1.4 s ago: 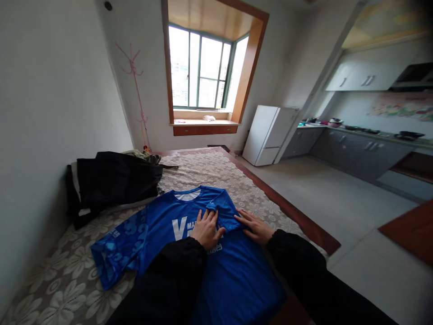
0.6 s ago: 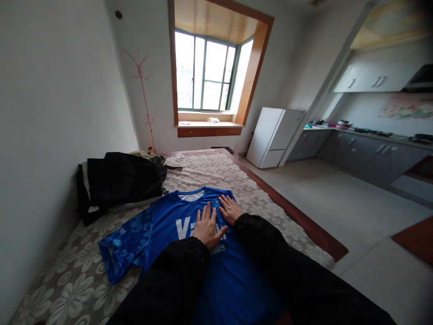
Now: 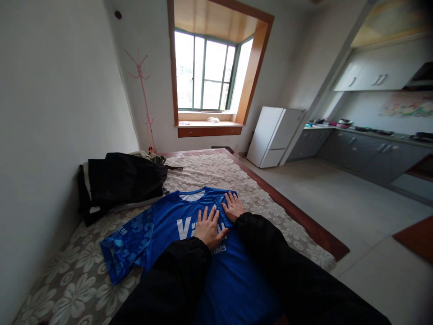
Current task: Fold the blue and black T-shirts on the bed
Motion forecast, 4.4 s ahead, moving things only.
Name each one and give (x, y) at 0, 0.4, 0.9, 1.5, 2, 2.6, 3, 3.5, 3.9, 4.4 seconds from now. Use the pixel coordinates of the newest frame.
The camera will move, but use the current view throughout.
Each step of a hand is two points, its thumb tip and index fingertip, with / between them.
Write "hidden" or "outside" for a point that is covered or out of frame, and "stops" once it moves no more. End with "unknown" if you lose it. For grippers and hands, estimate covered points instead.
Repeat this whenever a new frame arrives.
blue Yantai Marathon T-shirt: (215, 257) (216, 257) (207, 261) (202, 263) (201, 263) stops
left hand: (229, 232)/(220, 211) (229, 232)/(219, 211) (207, 233)/(202, 220) (127, 253)/(117, 240) (113, 247)/(115, 245) (117, 243)/(112, 250) (110, 241)/(101, 245) (113, 245)/(112, 234) (122, 244)/(116, 229) (118, 244)/(109, 229)
right hand: (223, 205)/(226, 195) (222, 204)/(224, 194) (217, 208)/(216, 198) unknown

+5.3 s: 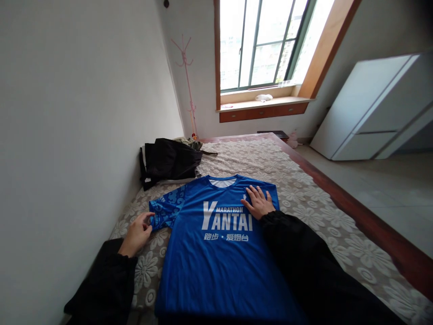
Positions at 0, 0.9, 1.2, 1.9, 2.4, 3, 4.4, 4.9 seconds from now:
left hand: (151, 225)/(155, 215) (158, 225)/(158, 224) (154, 220)/(154, 215) (155, 207)/(148, 202) (156, 198)/(153, 199) (187, 185)/(187, 184) (197, 202)/(196, 192) (195, 202)/(195, 191)

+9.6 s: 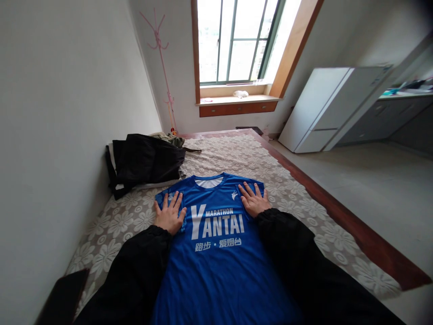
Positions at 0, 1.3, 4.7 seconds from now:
blue Yantai Marathon T-shirt: (219, 248) (218, 248) (228, 284)
right hand: (242, 197)/(239, 186) (242, 197)/(239, 186) (356, 230)/(341, 225)

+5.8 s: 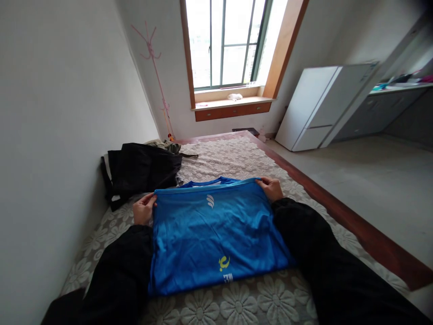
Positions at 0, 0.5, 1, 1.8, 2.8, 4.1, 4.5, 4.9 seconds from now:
left hand: (157, 196)/(156, 193) (158, 196)/(157, 194) (159, 199)/(158, 193) (162, 200)/(158, 192) (163, 203)/(162, 198) (156, 288)/(148, 273) (163, 282)/(160, 272) (156, 284)/(154, 279)
right hand: (255, 180)/(255, 183) (256, 180)/(256, 179) (252, 184)/(252, 176) (246, 190)/(247, 173) (244, 193)/(245, 176) (285, 260)/(282, 250) (281, 258)/(277, 248) (284, 253)/(287, 254)

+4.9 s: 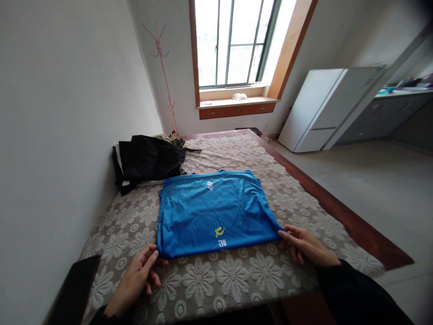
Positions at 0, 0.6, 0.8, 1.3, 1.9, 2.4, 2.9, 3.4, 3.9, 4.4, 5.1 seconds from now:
blue Yantai Marathon T-shirt: (215, 211) (216, 212) (216, 213) (217, 214) (218, 221) (219, 224) (219, 226) (220, 226) (222, 228) (217, 212) (217, 213)
left hand: (163, 250)/(161, 250) (164, 250)/(160, 260) (160, 251)/(156, 262) (155, 254)/(151, 262) (152, 261)/(147, 278) (155, 269)/(145, 273) (146, 283)/(150, 266) (144, 275)/(146, 269) (127, 261)/(132, 258) (158, 198)/(159, 198) (160, 198)/(158, 198)
right hand: (275, 232)/(279, 236) (279, 233)/(285, 240) (283, 233)/(288, 242) (289, 232)/(294, 240) (291, 238)/(304, 249) (297, 245)/(303, 242) (304, 249)/(296, 240) (308, 246)/(301, 241) (328, 235)/(317, 232) (263, 188)/(265, 190) (262, 188)/(262, 188)

